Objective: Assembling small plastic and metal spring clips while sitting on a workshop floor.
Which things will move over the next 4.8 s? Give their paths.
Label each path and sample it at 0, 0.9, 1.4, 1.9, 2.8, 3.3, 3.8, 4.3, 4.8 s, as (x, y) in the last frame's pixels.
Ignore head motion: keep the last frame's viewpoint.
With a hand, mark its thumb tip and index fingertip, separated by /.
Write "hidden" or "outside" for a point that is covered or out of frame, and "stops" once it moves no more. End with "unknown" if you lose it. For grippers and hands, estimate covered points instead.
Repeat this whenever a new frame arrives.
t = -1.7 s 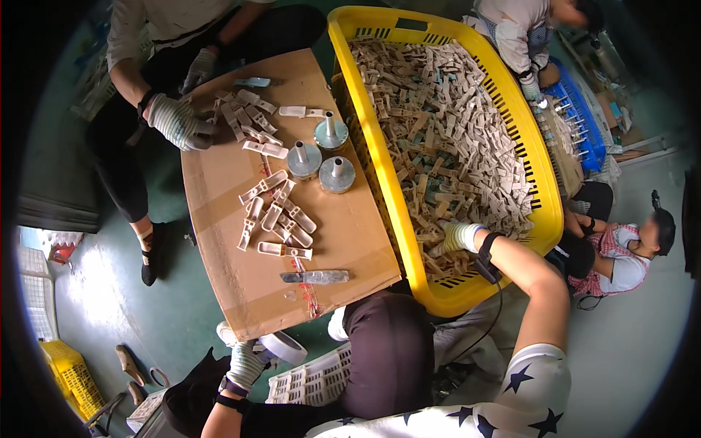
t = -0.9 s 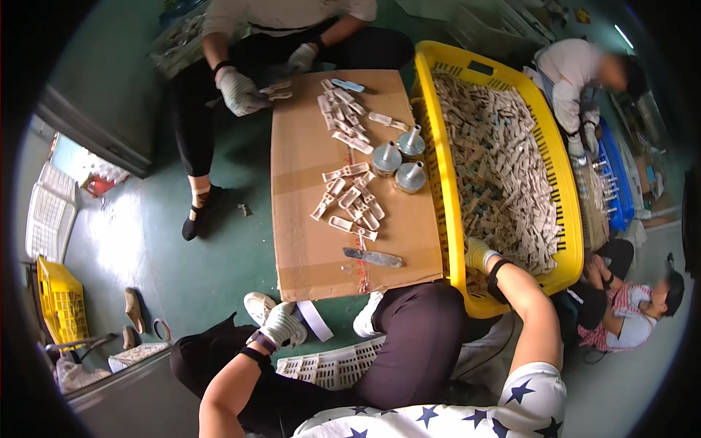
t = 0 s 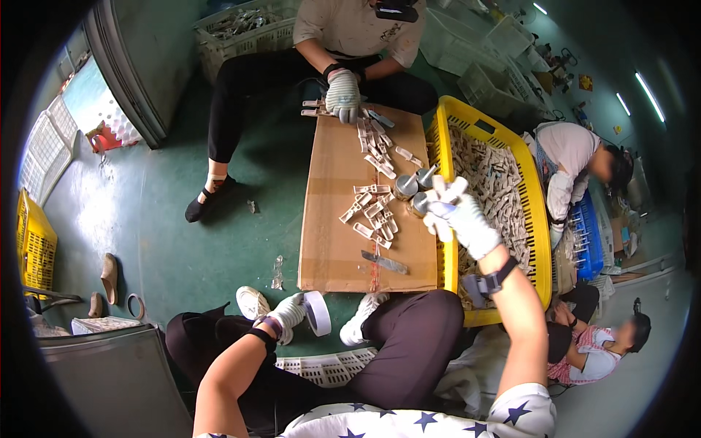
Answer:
white tape roll: (317, 313) (319, 314) (321, 311) (306, 319) (305, 332) (305, 328) (318, 318) (323, 317) (314, 315)
handful of beige plastic clips: (442, 206) (387, 173) (387, 173) (387, 173) (387, 173) (387, 173) (387, 173) hidden hidden
handful of beige plastic clips: hidden hidden hidden hidden hidden (460, 215) (475, 155) (388, 147) (385, 157)
left hand: (306, 305)/(308, 301) (309, 307)/(312, 302) (314, 303)/(316, 299) (300, 309)/(303, 308) (300, 318)/(302, 314) (298, 309)/(306, 308) (313, 308)/(317, 303) (311, 308)/(316, 303) (305, 303)/(309, 301)
right hand: (434, 207)/(437, 197) (426, 202)/(430, 185) (613, 352)/(617, 340) (518, 151)/(535, 138) (447, 212)/(441, 215) (474, 215)/(463, 214) (471, 155)/(482, 148) (390, 146)/(398, 136) (462, 240)/(471, 219)

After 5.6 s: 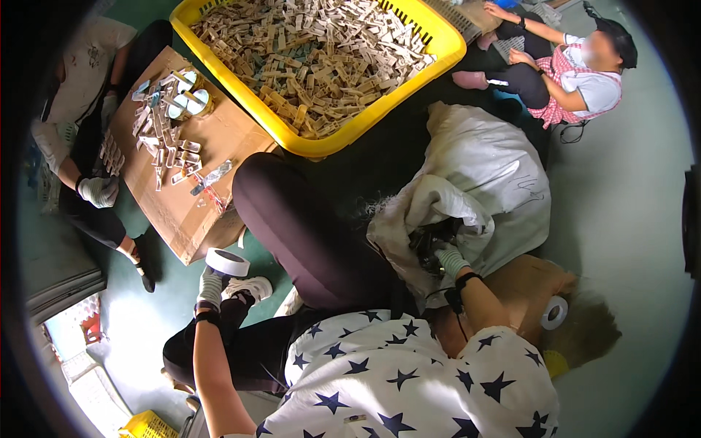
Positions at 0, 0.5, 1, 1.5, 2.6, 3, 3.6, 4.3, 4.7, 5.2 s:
white tape roll: (227, 262) (219, 265) (213, 268) (220, 265) (231, 258) (238, 265) (240, 263) (243, 267) (235, 272) (235, 274)
bunch of pump dispenser lids: hidden hidden hidden hidden (449, 245) (473, 222) (213, 47) (195, 44) (187, 54) (182, 59)
left hand: (222, 263)/(221, 259) (219, 276)/(218, 270) (223, 280)/(221, 277) (221, 281)/(219, 277) (229, 261)/(218, 243) (227, 263)/(223, 246) (232, 259)/(229, 241) (244, 267)/(232, 249) (227, 260)/(227, 252) (224, 260)/(226, 253)
right hand: (435, 253)/(434, 249) (406, 241)/(406, 240) (410, 249)/(410, 249) (403, 251)/(404, 249) (453, 245)/(456, 235) (487, 229)/(491, 217) (224, 51)/(235, 52) (184, 35)/(193, 25) (180, 46)/(184, 43) (176, 37)/(182, 27)

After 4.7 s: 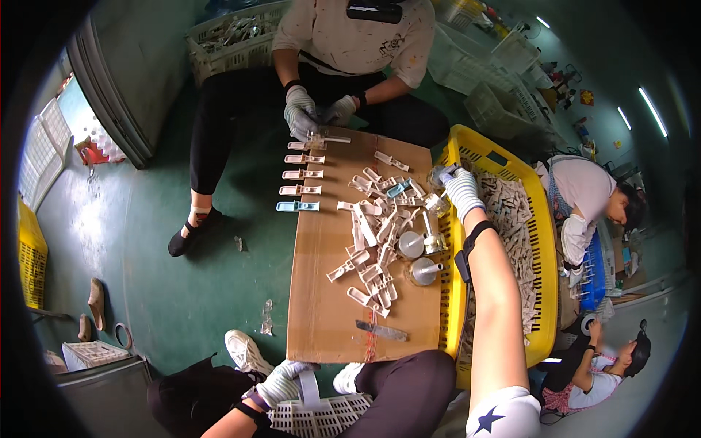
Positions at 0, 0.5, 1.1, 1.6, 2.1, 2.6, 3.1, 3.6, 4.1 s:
white tape roll: (309, 388) (308, 390) (308, 389) (308, 389) (308, 390) (311, 381) (307, 376) (303, 373) (293, 369)
bunch of pump dispenser lids: (438, 188) (429, 182) (425, 174) (424, 183) (423, 193) stops
left hand: (312, 375)/(315, 368) (309, 372)/(312, 366) (309, 371)/(312, 367) (310, 371)/(313, 365) (309, 377)/(312, 369) (308, 371)/(319, 364) (312, 357)/(315, 352) (308, 360)/(312, 351) (296, 349)/(297, 342)
right hand: (443, 175)/(444, 174) (449, 164)/(455, 158) (437, 180)/(437, 174) (434, 176)/(449, 170) (430, 207)/(435, 202) (440, 238)/(462, 214) (426, 363)/(432, 345) stops

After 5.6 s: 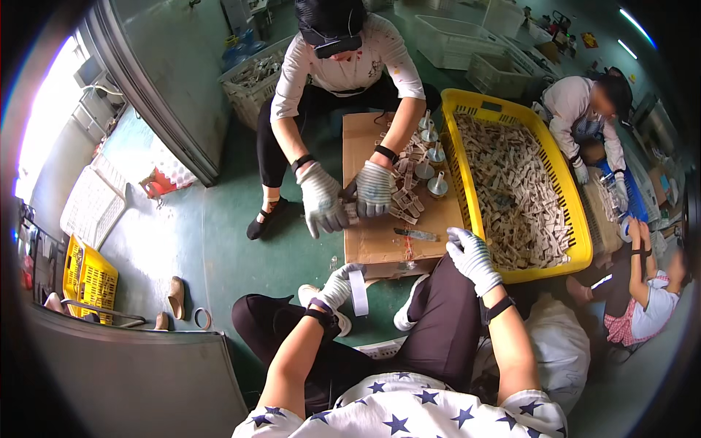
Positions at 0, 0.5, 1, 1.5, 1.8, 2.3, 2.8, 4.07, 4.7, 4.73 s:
white tape roll: (358, 292) (357, 289) (354, 293) (366, 291) (370, 292) (371, 292) (369, 296) (353, 240) (368, 176) (369, 172)
flat metal knife blade: (416, 234) (416, 234) (405, 233) (378, 239) (365, 259) (362, 260) (363, 263) (425, 226) stops
left hand: (362, 278)/(363, 267) (364, 276)/(364, 265) (360, 276)/(358, 269) (372, 278)/(369, 268) (375, 280)/(372, 268) (376, 279)/(374, 267) (374, 282)/(374, 270) (349, 233)/(347, 209) (349, 147)/(332, 122) (343, 141)/(325, 119)
right hand: (452, 245)/(453, 232) (453, 245)/(453, 232) (421, 246)/(420, 233) (387, 243)/(387, 240) (376, 259)/(379, 257) (376, 260)/(378, 259) (376, 261)/(380, 261) (356, 236)/(348, 237) (367, 197)/(357, 188) (367, 195)/(356, 187)

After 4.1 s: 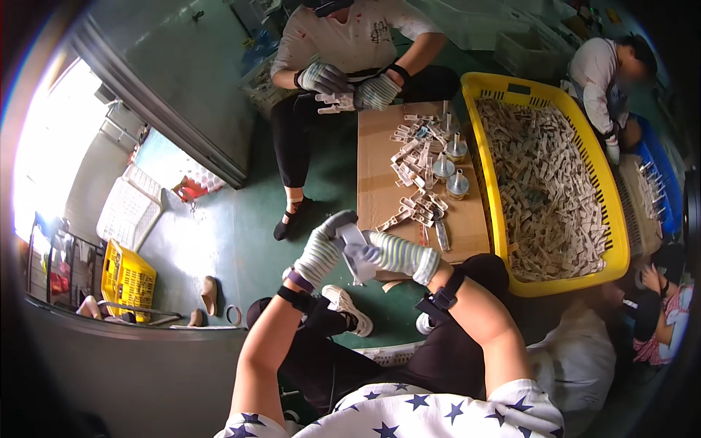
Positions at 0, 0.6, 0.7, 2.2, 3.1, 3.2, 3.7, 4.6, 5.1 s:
white tape roll: (356, 252) (366, 186) (366, 181) (363, 188) (353, 282) (365, 282) (367, 293) (372, 298) (374, 306)
left hand: (353, 244)/(353, 218) (356, 150)/(340, 124) (351, 143)/(333, 120) (328, 130)/(319, 123) (325, 220)/(326, 204) (337, 248)/(332, 237) (361, 270)/(359, 263) (392, 267)/(392, 245) (399, 258)/(401, 240)
right hand: (356, 250)/(351, 250) (362, 210)/(356, 199) (361, 209)/(353, 199) (361, 205)/(345, 204) (350, 294)/(347, 293) (355, 291)/(353, 291) (367, 280)/(361, 284) (364, 280)/(356, 288) (374, 302)/(366, 300)

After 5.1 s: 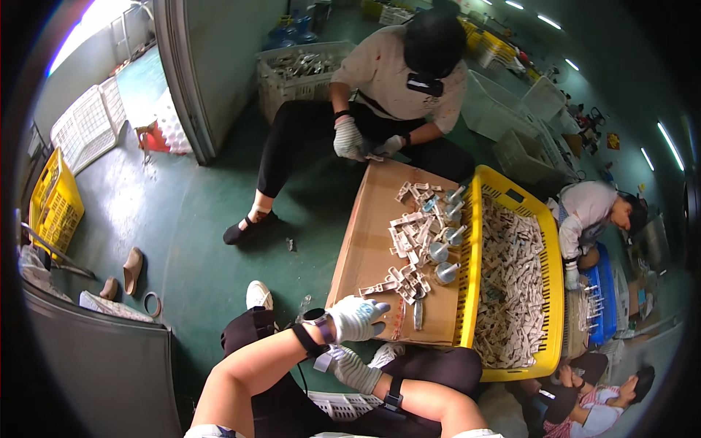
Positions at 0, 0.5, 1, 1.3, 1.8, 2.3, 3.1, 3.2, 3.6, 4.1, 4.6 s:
right hand: (325, 357)/(315, 352) (326, 365)/(317, 356) (329, 368)/(320, 360) (332, 370)/(325, 362) (331, 364)/(318, 356) (326, 364)/(314, 352) stops

